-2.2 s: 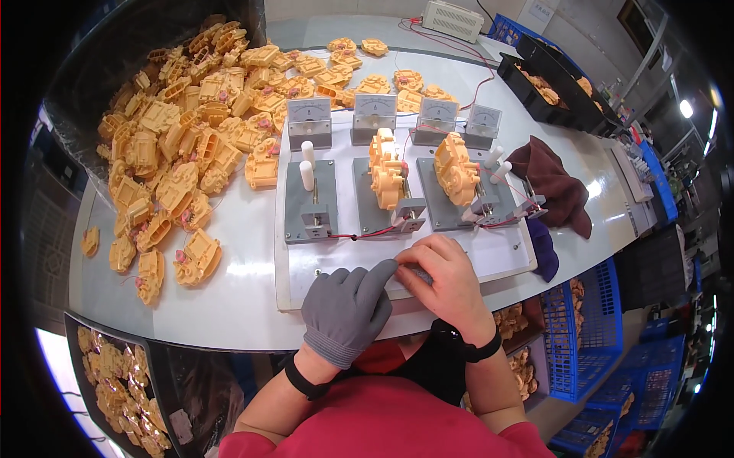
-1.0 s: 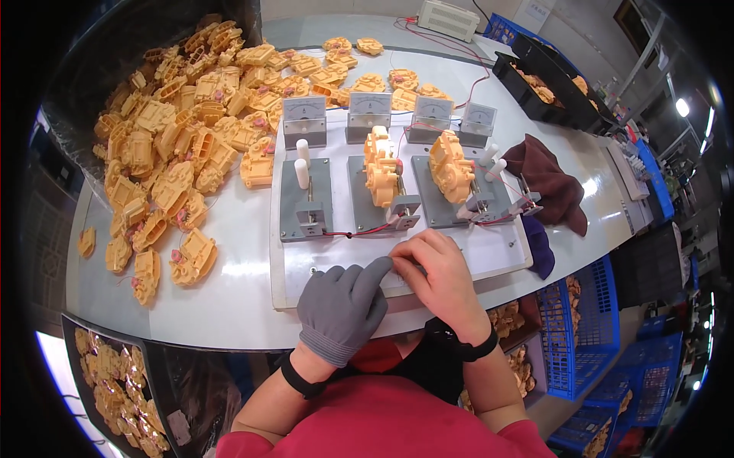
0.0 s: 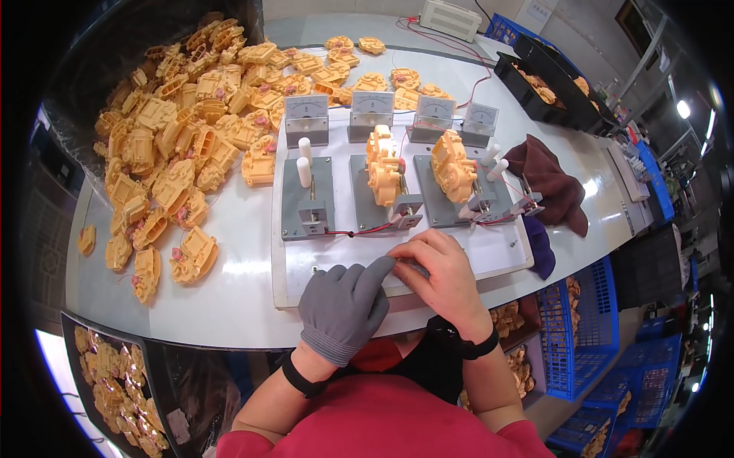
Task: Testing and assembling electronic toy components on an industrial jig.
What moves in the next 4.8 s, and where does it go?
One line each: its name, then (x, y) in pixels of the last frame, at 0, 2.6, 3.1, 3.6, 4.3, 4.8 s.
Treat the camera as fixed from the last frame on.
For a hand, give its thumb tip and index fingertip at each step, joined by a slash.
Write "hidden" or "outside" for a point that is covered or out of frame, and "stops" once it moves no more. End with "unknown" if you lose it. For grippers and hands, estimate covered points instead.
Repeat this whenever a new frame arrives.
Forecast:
left hand: (370, 288)/(383, 261) (371, 287)/(384, 260) (372, 287)/(385, 260) (371, 287)/(383, 259) (369, 283)/(381, 256) (381, 273)/(381, 265)

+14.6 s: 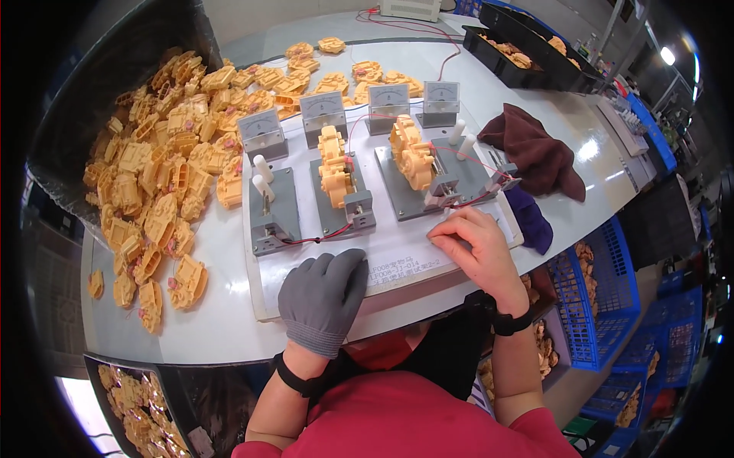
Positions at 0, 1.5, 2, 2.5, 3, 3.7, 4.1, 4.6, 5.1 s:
yellow plastic toy gearbox: (335, 166) (335, 166) (335, 166) (335, 166) (335, 166) (334, 167) (308, 171) (300, 179) (328, 171)
right hand: (438, 241)/(439, 235) (438, 241)/(439, 235) (438, 241)/(439, 236) (438, 240)/(439, 234) (438, 244)/(441, 232) (353, 241)/(359, 198) (325, 238)/(323, 204) (314, 244)/(324, 223) (356, 257)/(362, 249)

